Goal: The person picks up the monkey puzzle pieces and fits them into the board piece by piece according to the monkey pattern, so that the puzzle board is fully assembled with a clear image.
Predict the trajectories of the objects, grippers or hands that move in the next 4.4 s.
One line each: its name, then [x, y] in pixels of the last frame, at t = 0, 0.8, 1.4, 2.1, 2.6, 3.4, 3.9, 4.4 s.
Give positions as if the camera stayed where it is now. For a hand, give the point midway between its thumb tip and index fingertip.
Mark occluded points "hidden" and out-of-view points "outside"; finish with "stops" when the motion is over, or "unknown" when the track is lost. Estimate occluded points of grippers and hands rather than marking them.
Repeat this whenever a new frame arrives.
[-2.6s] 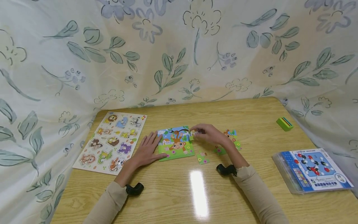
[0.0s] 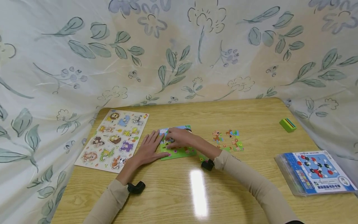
right hand: [167, 145] [168, 146] [169, 147] [205, 135] [218, 136] [216, 138] stops

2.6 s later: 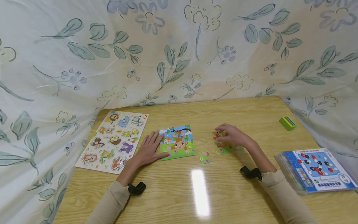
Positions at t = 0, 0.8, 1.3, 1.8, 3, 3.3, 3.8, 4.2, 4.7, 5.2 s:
puzzle piece with brown monkey face: [218, 135] [218, 135] [218, 135] [219, 135] [208, 130] [200, 131] [182, 137] [177, 139] stops
right hand: [217, 135] [215, 137] [216, 138] [216, 139] [204, 133] [197, 133] [182, 141] [176, 142] stops

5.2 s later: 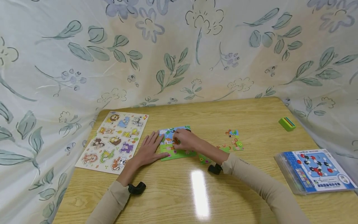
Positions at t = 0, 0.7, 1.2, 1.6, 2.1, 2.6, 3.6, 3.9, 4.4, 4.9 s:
right hand: [175, 145] [176, 139] [176, 142] [177, 144] [176, 140] [175, 137] [176, 136] [174, 138] [175, 141] [175, 143]

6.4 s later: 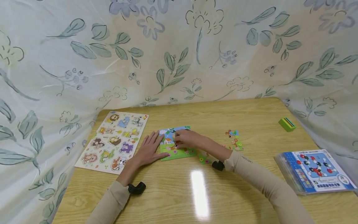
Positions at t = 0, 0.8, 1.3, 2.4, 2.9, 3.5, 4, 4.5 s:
puzzle piece with monkey ear and blue sky: [232, 134] [232, 134] [233, 134] [233, 134] [233, 134] [227, 125] [198, 137] [186, 138]
right hand: [178, 147] [225, 132] [235, 134] [235, 135] [237, 135] [231, 125] [201, 134] [186, 140]

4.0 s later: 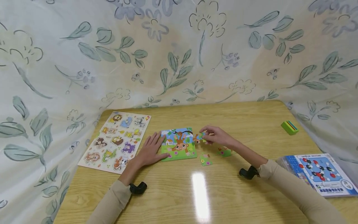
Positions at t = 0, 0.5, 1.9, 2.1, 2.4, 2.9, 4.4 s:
puzzle piece with monkey ear and blue sky: [200, 138] [188, 139] stops
right hand: [203, 135] [188, 141] [187, 145] [187, 145] [188, 144] [189, 145] [190, 149]

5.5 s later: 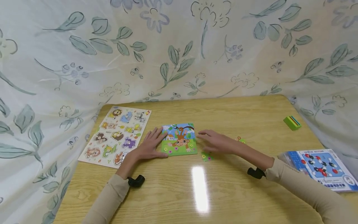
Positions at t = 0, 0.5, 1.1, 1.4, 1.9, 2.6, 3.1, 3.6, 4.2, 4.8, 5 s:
green corner puzzle piece with flowers: [206, 156] [206, 156] [206, 156] [207, 155] [198, 153] [167, 146] stops
right hand: [201, 143] [208, 155] [210, 158] [211, 158] [202, 156] [173, 150] stops

